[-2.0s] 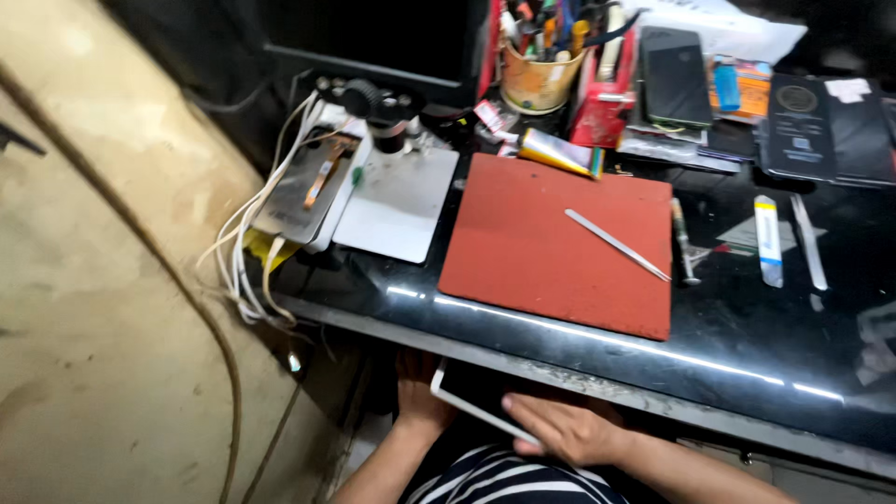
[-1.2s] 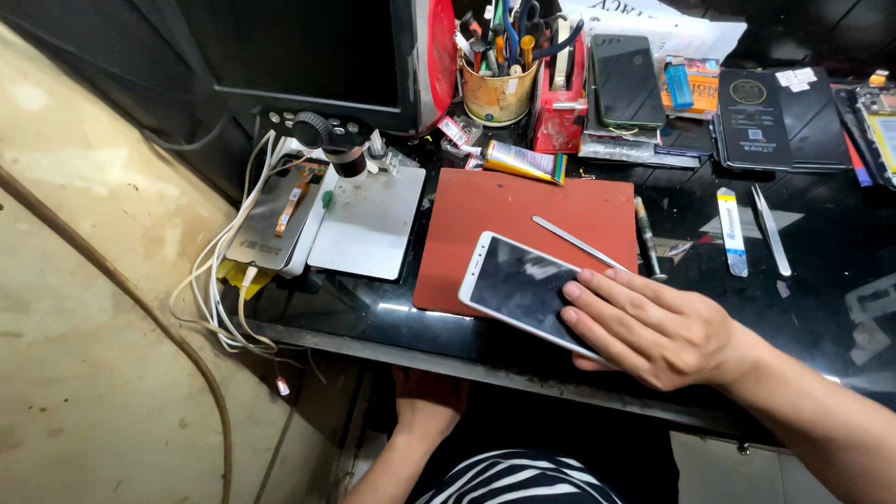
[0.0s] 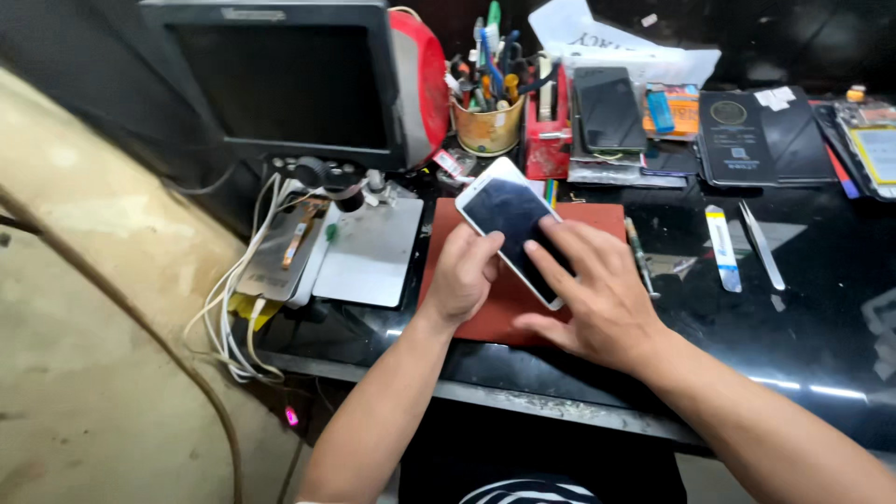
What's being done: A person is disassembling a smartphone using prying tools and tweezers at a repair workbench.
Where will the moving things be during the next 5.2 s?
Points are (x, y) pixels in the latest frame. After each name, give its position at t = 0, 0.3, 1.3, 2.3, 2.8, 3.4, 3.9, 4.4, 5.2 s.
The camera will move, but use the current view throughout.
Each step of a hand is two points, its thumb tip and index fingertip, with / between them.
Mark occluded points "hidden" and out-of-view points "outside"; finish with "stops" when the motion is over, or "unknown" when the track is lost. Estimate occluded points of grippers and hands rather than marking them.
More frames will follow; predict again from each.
white smartphone with gold back cover: (518, 228) (543, 245) (549, 252) (561, 250) (570, 234) (605, 227) (536, 226) (533, 233) (462, 218)
left hand: (502, 230)/(514, 218) (519, 253)/(533, 234) (513, 263)/(534, 243) (559, 299)/(576, 259) (566, 319)/(593, 314) (575, 319)/(604, 298) (537, 248)/(517, 195) (527, 244)/(521, 193) (443, 206)/(480, 215)
right hand: (516, 303)/(534, 239) (551, 310)/(579, 213) (556, 307)/(585, 214) (587, 244)/(588, 262) (597, 219)/(590, 243) (643, 225)/(620, 241) (545, 263)/(539, 200) (535, 270)/(536, 206) (570, 134)/(633, 95)

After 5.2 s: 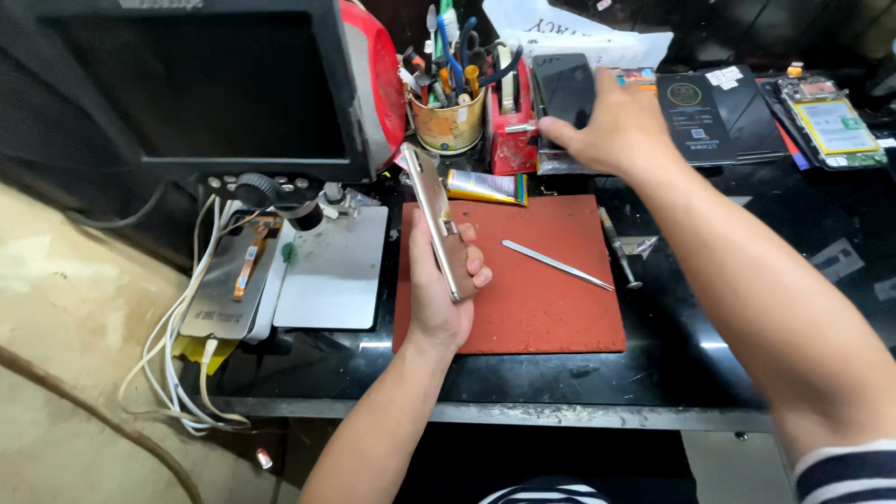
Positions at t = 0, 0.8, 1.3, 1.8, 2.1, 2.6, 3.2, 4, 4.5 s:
white smartphone with gold back cover: (438, 224) (449, 224) (449, 220) (452, 218) (449, 221) (449, 219) (473, 226) (498, 230) (490, 231)
black smartphone: (567, 95) (697, 88) (695, 113) stops
black OG screen protector package: hidden (577, 97) (577, 97) (577, 97) (555, 89) (565, 99) (590, 105) stops
left hand: (416, 213)/(458, 218) (426, 217)/(468, 222) (440, 218)/(444, 198) (441, 216)/(424, 198) (445, 216)/(422, 194) (443, 216)/(424, 196) (485, 233)/(446, 181) (516, 253)/(470, 181) (517, 248)/(466, 184)
right hand: (542, 123)/(600, 78) (688, 118)/(755, 46) (674, 148)/(734, 103) (510, 118)/(524, 123) (500, 114)/(515, 119) (512, 143)/(520, 147) (527, 201)/(526, 191) (527, 228)/(526, 217) (522, 235)/(520, 226)

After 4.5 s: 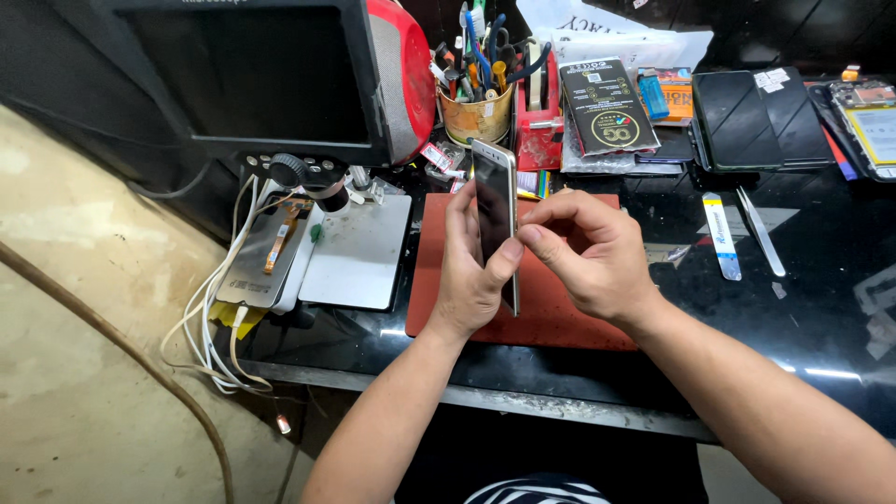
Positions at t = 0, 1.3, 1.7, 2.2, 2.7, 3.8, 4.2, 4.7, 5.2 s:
white smartphone with gold back cover: (496, 224) (503, 223) (496, 221) (491, 221) (487, 218) (520, 185) (523, 184) (522, 184) (579, 230)
left hand: (520, 242)/(478, 178) (546, 243)/(469, 183) (496, 217)/(473, 196) (488, 216)/(467, 195) (486, 215)/(479, 190) (518, 259)/(501, 187) (523, 265)/(497, 187) (504, 262)/(492, 176) (541, 274)/(534, 209)
right hand: (524, 229)/(523, 220) (543, 200)/(548, 180) (530, 221)/(548, 150) (476, 283)/(505, 173) (479, 285)/(493, 191) (537, 196)/(530, 176) (535, 198)/(537, 183) (532, 204)/(546, 192) (618, 195)/(607, 186)

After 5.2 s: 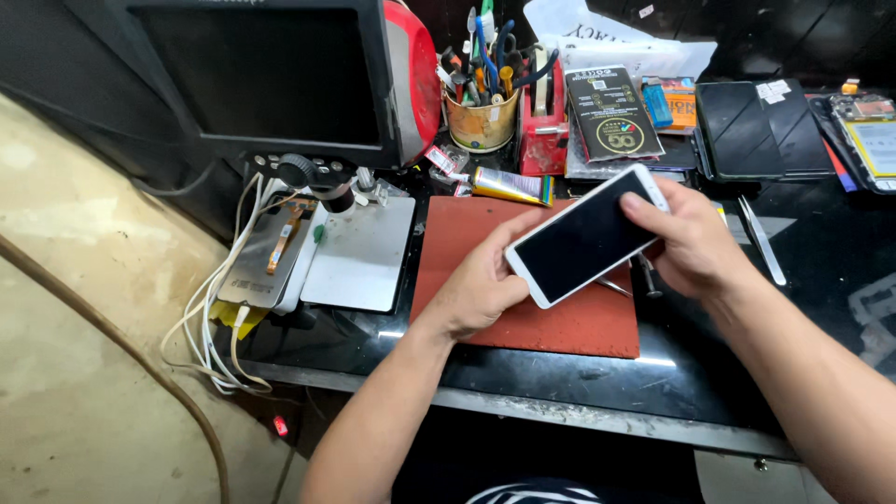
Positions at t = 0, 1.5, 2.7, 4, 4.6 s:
white smartphone with gold back cover: (587, 235) (601, 228) (563, 278) (573, 243) (591, 228)
left hand: (550, 278)/(543, 212) (519, 274)/(537, 237) (522, 286)/(524, 251) (574, 327)/(582, 263) (568, 327)/(601, 301)
right hand: (627, 201)/(615, 192) (659, 209)/(656, 203) (575, 268)/(564, 262) (596, 236)/(583, 231) (623, 225)/(604, 227)

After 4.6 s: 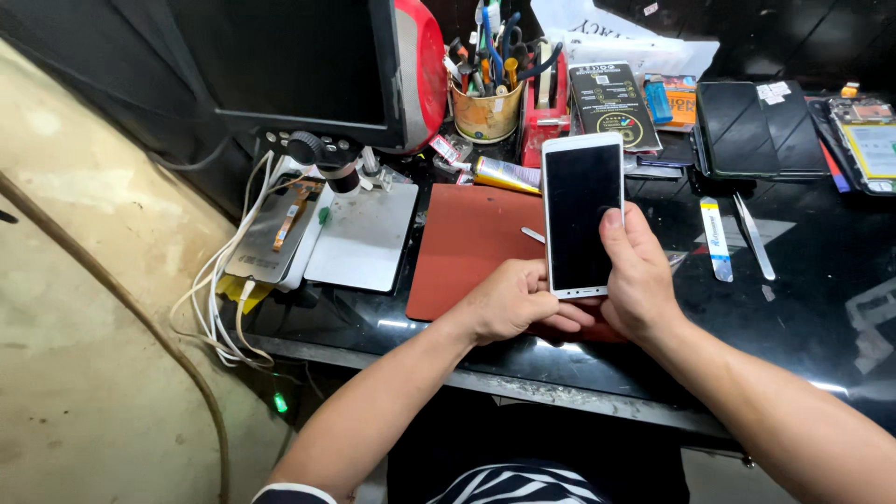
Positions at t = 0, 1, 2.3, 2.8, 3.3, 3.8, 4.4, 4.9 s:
white smartphone with gold back cover: (584, 216) (552, 248) (502, 214) (508, 220) (516, 224) (499, 215) stops
left hand: (558, 309)/(591, 286) (517, 232)/(534, 208) (510, 232)/(473, 175) (517, 240)/(492, 169) (522, 252)/(500, 174) (484, 213)/(461, 171) (480, 212)/(470, 179) (494, 229)/(470, 168)
right hand: (615, 214)/(597, 215) (548, 250)/(569, 250) (546, 274)/(523, 243) (531, 298)/(527, 237) (539, 310)/(532, 246) (560, 271)/(536, 245) (546, 294)/(532, 253) (545, 305)/(538, 257)

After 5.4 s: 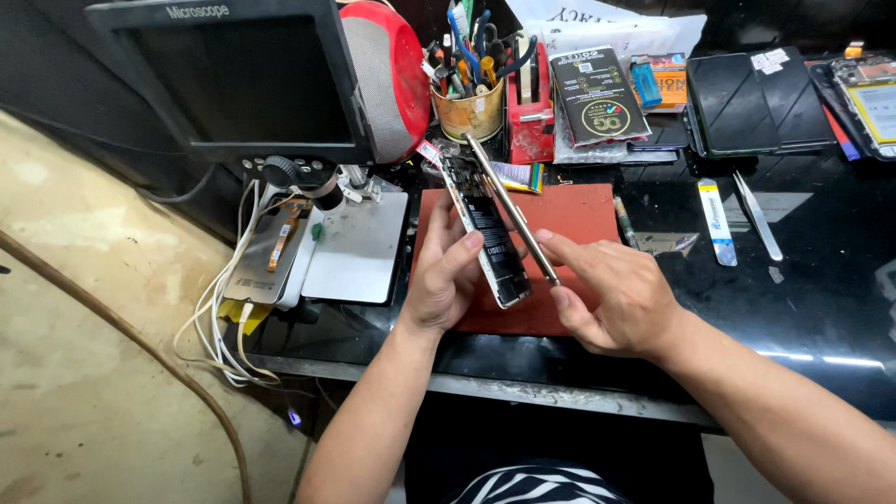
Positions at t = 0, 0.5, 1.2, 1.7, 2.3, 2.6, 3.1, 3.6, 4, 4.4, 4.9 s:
white smartphone with gold back cover: (493, 224) (491, 226) (493, 242) (515, 286) (526, 302) (526, 304) (531, 311) stops
long steel tweezers: (535, 243) (535, 243) (535, 243) (598, 208) (593, 216) (598, 213) (592, 214) (581, 204) (591, 204) (587, 208) (599, 208)
left hand: (481, 239)/(465, 181) (474, 231)/(474, 194) (483, 222)/(509, 208) (522, 278)/(554, 257) (534, 314)/(563, 281) (533, 316)/(562, 283) (538, 323)/(563, 298) (539, 329)/(562, 302) (540, 324)/(566, 297) (542, 329)/(559, 310) (545, 326)/(559, 308)
right hand: (559, 291)/(542, 237) (538, 308)/(527, 250) (583, 230)/(583, 215) (626, 225)/(611, 212) (607, 237)/(615, 228) (612, 232)/(617, 228) (604, 234)/(609, 235) (591, 220)/(597, 220) (597, 225)/(606, 226) (592, 227)/(592, 226) (593, 234)/(596, 230)

